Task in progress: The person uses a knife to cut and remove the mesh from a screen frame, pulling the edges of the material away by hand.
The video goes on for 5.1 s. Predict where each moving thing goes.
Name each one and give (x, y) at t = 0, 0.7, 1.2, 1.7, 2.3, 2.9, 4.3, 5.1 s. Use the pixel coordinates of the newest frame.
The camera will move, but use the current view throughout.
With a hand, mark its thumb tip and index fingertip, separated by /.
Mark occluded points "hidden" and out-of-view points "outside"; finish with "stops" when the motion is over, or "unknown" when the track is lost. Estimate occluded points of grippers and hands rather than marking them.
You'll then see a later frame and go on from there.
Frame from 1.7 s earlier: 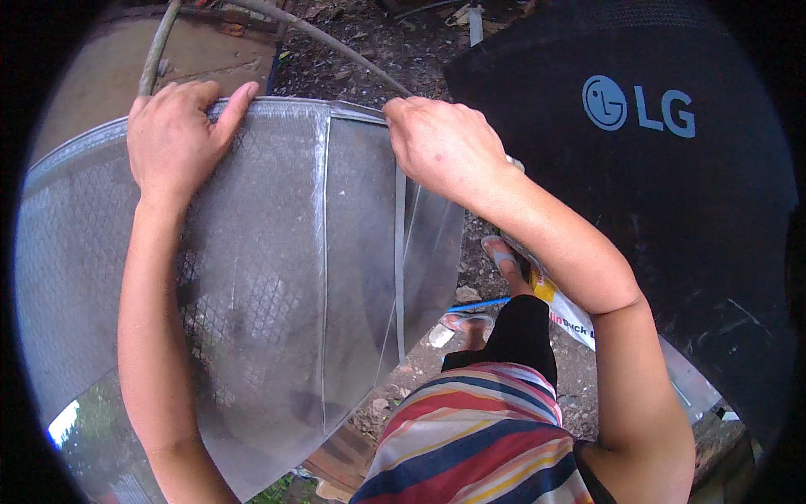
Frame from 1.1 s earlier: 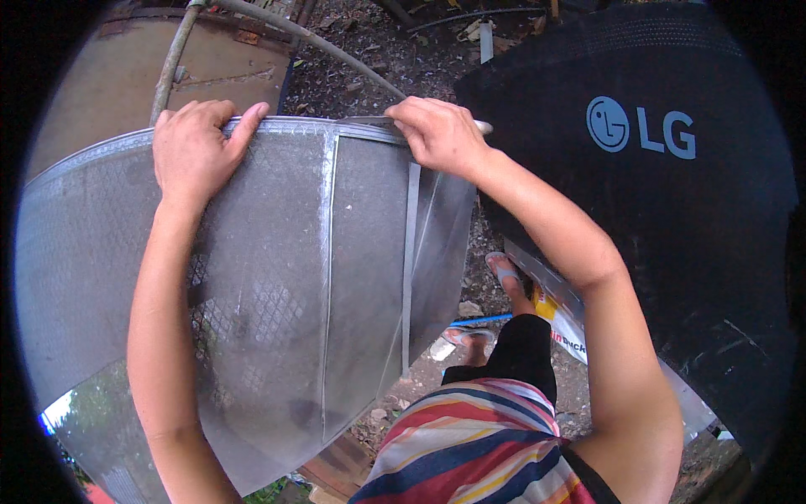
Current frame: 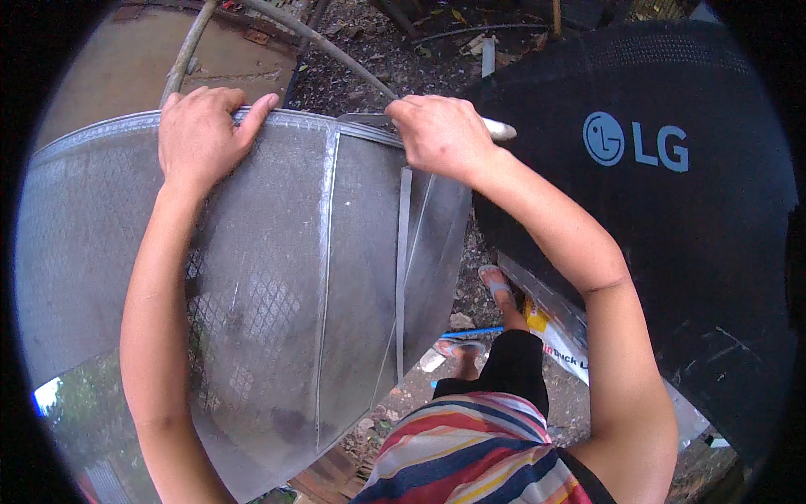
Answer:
knife with wrapped handle: (435, 125) (400, 121) (403, 120) (402, 140) (381, 128) (384, 126) (426, 114) (421, 114)
large gray mesh screen panel: (249, 290) (245, 283) (242, 280) (238, 277) (223, 280) (207, 289) (128, 390) (185, 308)
left hand: (269, 100)/(236, 112) (274, 100)/(238, 117) (275, 99)/(238, 115) (276, 99)/(241, 113) (284, 98)/(251, 104) (290, 95)/(259, 100) (219, 347)/(102, 349) (317, 231)/(320, 178)
right hand: (407, 129)/(401, 120) (397, 123)/(389, 125) (400, 119)/(395, 124) (399, 138)/(389, 143) (349, 128)/(363, 126) (355, 111)/(362, 121) (382, 108)/(403, 116) (381, 99)/(394, 110)

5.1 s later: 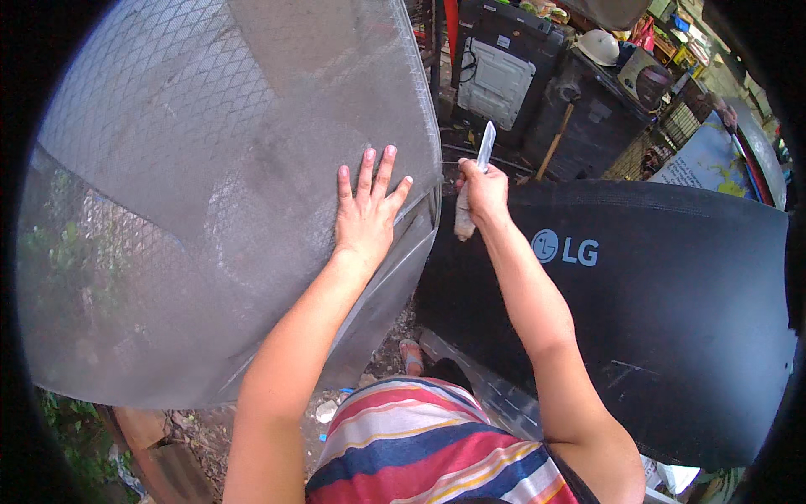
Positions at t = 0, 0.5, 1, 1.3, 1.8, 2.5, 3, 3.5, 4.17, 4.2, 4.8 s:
knife with wrapped handle: (474, 183) (626, 134) (566, 113) (474, 87) (432, 69) outside (454, 20) (417, 1) hidden hidden outside
large gray mesh screen panel: (227, 202) (222, 192) (180, 186) (182, 178) (183, 163) (169, 159) (163, 171) (158, 169) (155, 155) (156, 157) (143, 154)
thin strip of mesh edging: (450, 173) (569, 80) (464, 95) (471, 76) (483, 44) outside hidden hidden outside outside hidden
left hand: (382, 212)/(409, 183) (386, 210)/(413, 182) (399, 213)/(416, 167) (400, 224)/(412, 175) (398, 152)/(400, 89) (399, 151)/(410, 92) (384, 82)/(381, 25) (373, 66)/(383, 16) (395, 79)/(407, 22) (393, 79)/(403, 21) outside
right hand: (461, 165)/(460, 174) (636, 82)/(628, 94) (563, 71)/(554, 76) (445, 76)/(451, 73) (413, 74)/(425, 70) outside (402, 10)/(417, 22) (393, 3)/(410, 2) unknown

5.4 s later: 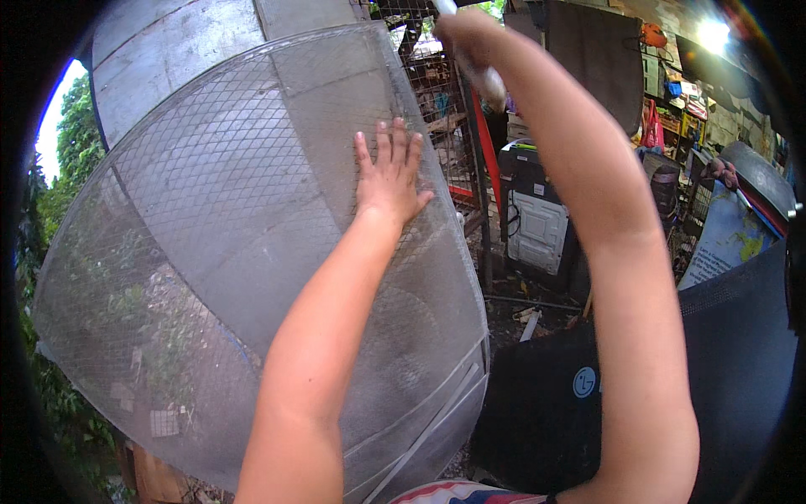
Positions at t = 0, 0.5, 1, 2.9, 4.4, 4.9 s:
knife with wrapped handle: (471, 50) (468, 24) (426, 80) (537, 278) (411, 457) (373, 443)
large gray mesh screen panel: (264, 275) (242, 288) (265, 281) (345, 374) (266, 446) (288, 455)
thin strip of mesh edging: hidden (474, 129) hidden (523, 368) hidden hidden
left hand: (409, 199)/(396, 142) (408, 196)/(395, 142) (350, 41)/(309, 30) (332, 325)/(296, 286) (233, 466)/(223, 452) (245, 489)/(254, 490)
right hand: (405, 46)/(419, 45) outside (383, 64)/(406, 73) (529, 210)/(526, 199) (390, 445)/(402, 426) (335, 430)/(391, 404)

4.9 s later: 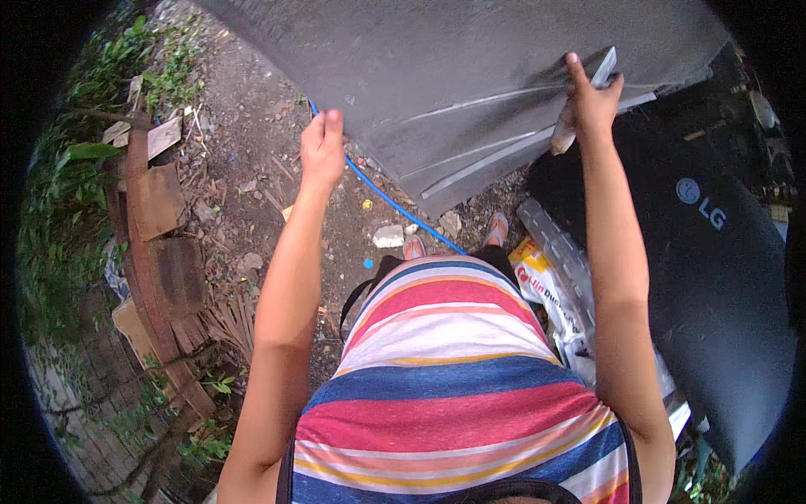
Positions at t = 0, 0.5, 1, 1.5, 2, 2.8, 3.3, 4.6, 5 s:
knife with wrapped handle: (583, 103) (485, 212) (432, 340) (360, 487) (348, 202) (346, 216) (350, 213) (451, 235) (351, 205)
large gray mesh screen panel: (460, 63) (428, 99) (398, 86) (393, 83) (413, 66) (434, 79) (435, 76) (432, 53) (438, 72)
left hand: (337, 114)/(342, 123) (339, 91)/(350, 96) (328, 88)/(337, 84) (340, 87)/(361, 84) (348, 99)/(359, 101) (372, 123)/(380, 120) (374, 126)/(380, 122) (375, 106)/(381, 94) (381, 110)/(387, 101)
right hand: (565, 60)/(617, 80) (491, 183)/(490, 179) (411, 339)/(422, 320) (304, 465)/(336, 447) (357, 182)/(353, 182) (365, 185)/(358, 187) (370, 182)/(354, 181) (481, 224)/(470, 211) (373, 178)/(360, 181)

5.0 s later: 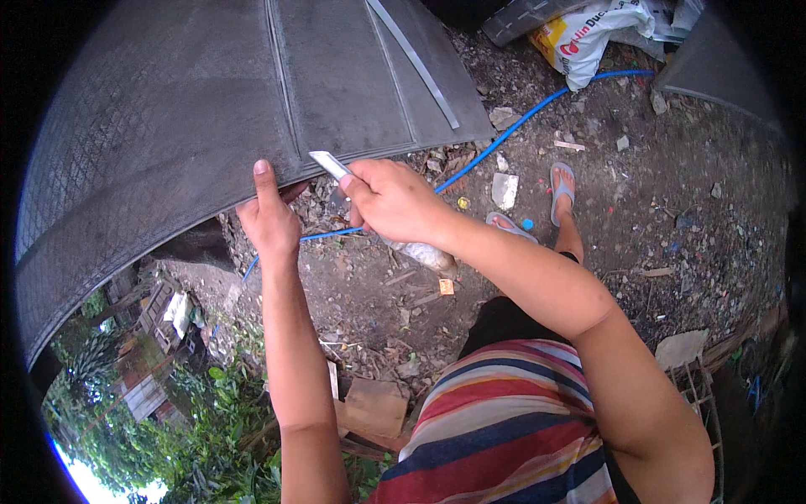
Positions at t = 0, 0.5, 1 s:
knife with wrapped handle: (378, 214) (378, 206) (356, 224)
right hand: (345, 179)/(352, 196) (328, 174)/(338, 195) (324, 176)/(318, 198)

